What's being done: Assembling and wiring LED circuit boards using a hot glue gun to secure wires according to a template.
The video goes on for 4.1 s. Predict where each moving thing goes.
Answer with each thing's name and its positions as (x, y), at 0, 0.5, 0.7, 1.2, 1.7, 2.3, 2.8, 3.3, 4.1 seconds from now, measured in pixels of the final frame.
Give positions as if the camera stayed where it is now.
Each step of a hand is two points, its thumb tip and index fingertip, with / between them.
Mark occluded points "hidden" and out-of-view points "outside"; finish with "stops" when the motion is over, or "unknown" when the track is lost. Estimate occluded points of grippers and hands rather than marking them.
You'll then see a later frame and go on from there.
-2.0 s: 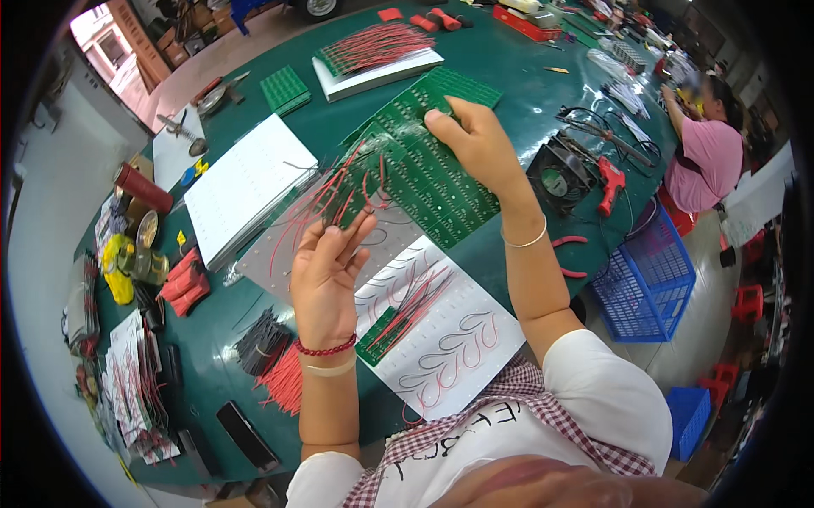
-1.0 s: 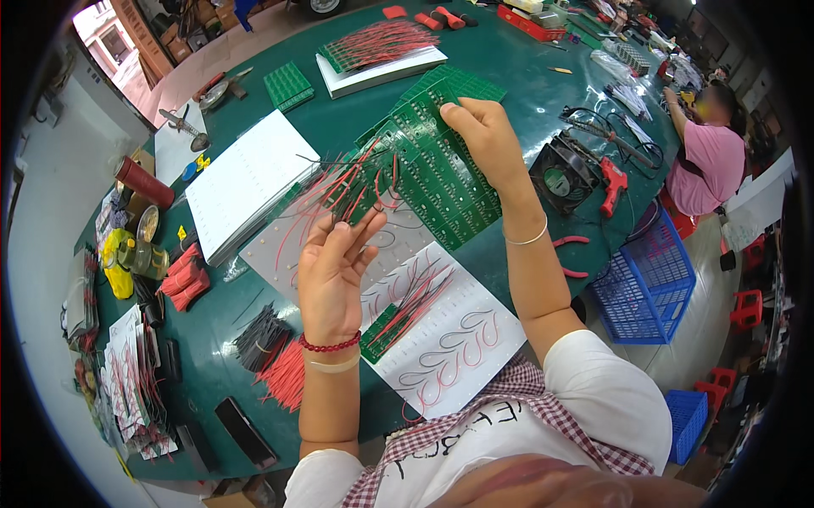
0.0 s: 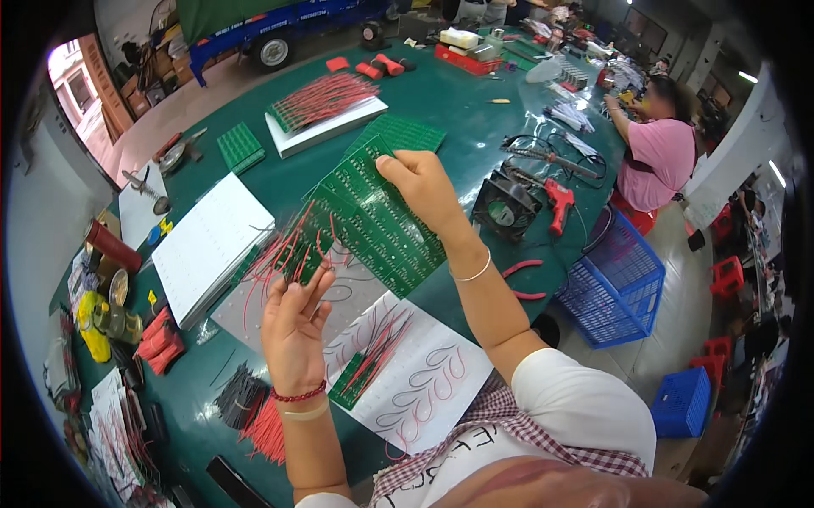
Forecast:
large green circuit board panel: (379, 218) (405, 186) (416, 179) (420, 197) (422, 211) (411, 214) stops
narrow green circuit board with red wires: (303, 244) (287, 226) (270, 229) (223, 233) (195, 239) (163, 249) (228, 226) (221, 234) (215, 231)
white template sheet with looped wires: (295, 290) (300, 274) (294, 269) (260, 272) (243, 275) (218, 281) (271, 281) (271, 264) (273, 261)
left hand: (296, 285)/(295, 271) (276, 287)/(275, 265) (265, 291)/(260, 267) (229, 301)/(224, 271) (208, 305)/(204, 273) (182, 314)/(180, 280) (218, 297)/(227, 265) (218, 296)/(231, 260) (218, 291)/(230, 257)
right hand: (382, 158)/(400, 183) (419, 131)/(433, 155) (430, 145)/(440, 146) (422, 159)/(432, 162) (430, 173)/(428, 173) (413, 171)/(414, 165) (339, 203)/(321, 189) (343, 239)/(313, 235) (330, 215)/(304, 238)

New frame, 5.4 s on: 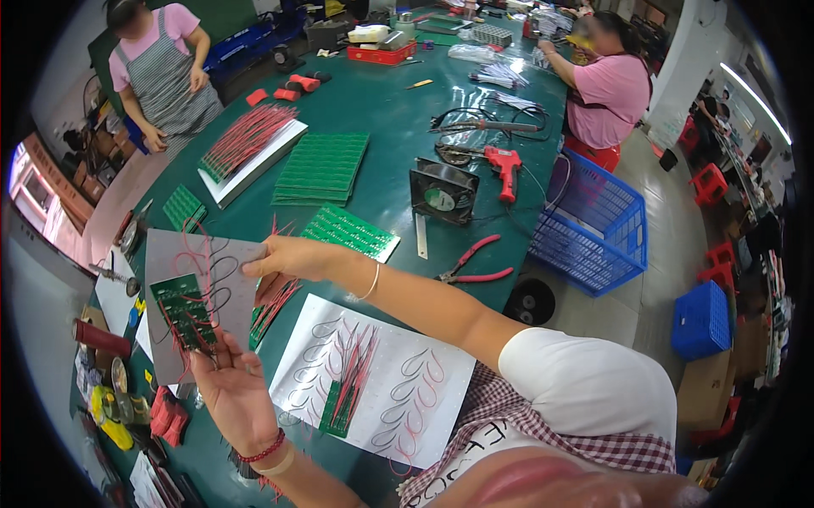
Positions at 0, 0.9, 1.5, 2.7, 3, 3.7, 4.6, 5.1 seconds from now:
narrow green circuit board with red wires: (184, 312) (198, 294) (196, 320) (235, 296) stops
white template sheet with looped wires: (203, 298) (205, 305) (260, 324) (326, 159) stops
left hand: (192, 360)/(197, 334) (216, 344)/(217, 329) (227, 342)/(227, 315) (232, 344)/(226, 324) (234, 343)/(230, 325) (239, 340)/(234, 326) (241, 340)/(233, 330) (237, 341)/(230, 337)
right hand: (244, 268)/(238, 281) (246, 271)/(243, 284) (254, 246)/(250, 264) (350, 164)/(345, 169) (348, 170)/(343, 171) (349, 173)/(335, 174) (351, 173)/(340, 169) (337, 173)/(329, 168)

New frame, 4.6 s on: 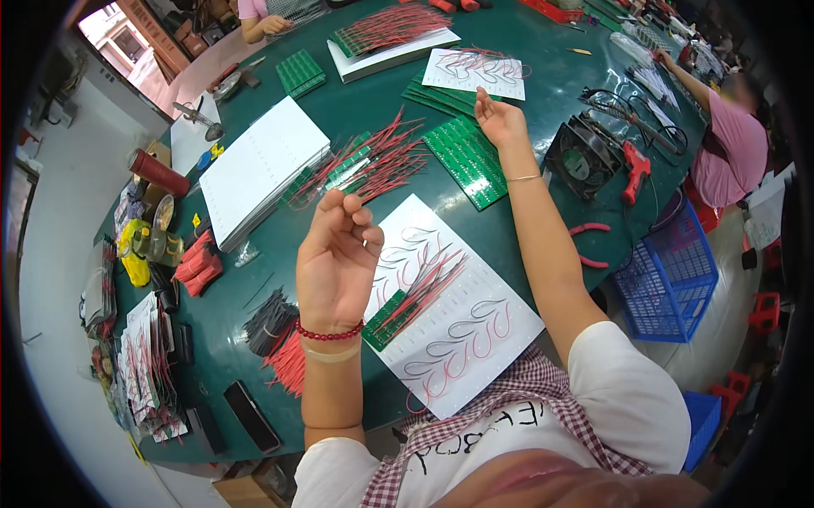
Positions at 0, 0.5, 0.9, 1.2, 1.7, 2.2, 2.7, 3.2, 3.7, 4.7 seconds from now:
left hand: (337, 210)/(335, 196) (336, 208)/(329, 202) (339, 204)/(327, 200) (345, 206)/(327, 190) (338, 203)/(326, 180) (348, 193)/(343, 171) (347, 191)/(343, 172) (352, 193)/(347, 174) stops
right hand: (492, 100)/(482, 91) (483, 93)/(475, 85) (341, 191)/(348, 200) (344, 225)/(348, 224) (350, 220)/(345, 216) (359, 202)/(355, 202) (361, 205)/(354, 198) (361, 203)/(359, 197) (353, 209)/(358, 198) (364, 204)/(358, 195)

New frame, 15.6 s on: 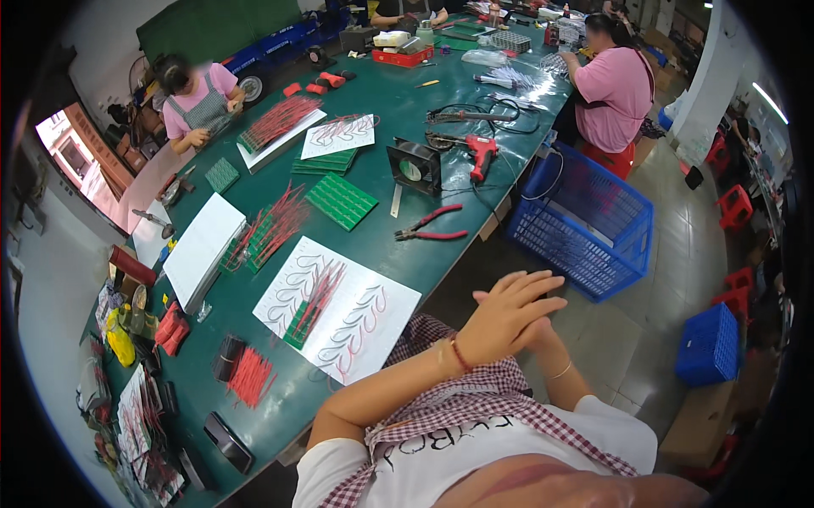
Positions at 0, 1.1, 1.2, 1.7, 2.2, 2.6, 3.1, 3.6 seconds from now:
narrow green circuit board with red wires: (300, 325) (300, 325) (300, 325) (300, 325) (300, 325) (307, 327) (317, 319) (309, 327)
left hand: (544, 321)/(561, 293) (486, 318)/(492, 299) (468, 348)/(483, 335) (320, 371)/(331, 373) (345, 348)/(336, 335) (321, 351)/(319, 344) (316, 333)/(311, 334) (303, 341)/(299, 338)
right hand: (504, 303)/(489, 292) (486, 313)/(479, 295) (485, 297)/(475, 308) (465, 285)/(465, 291) (393, 278)/(392, 263) (400, 283)/(396, 268) (395, 291)/(391, 275) (486, 152)/(497, 156)

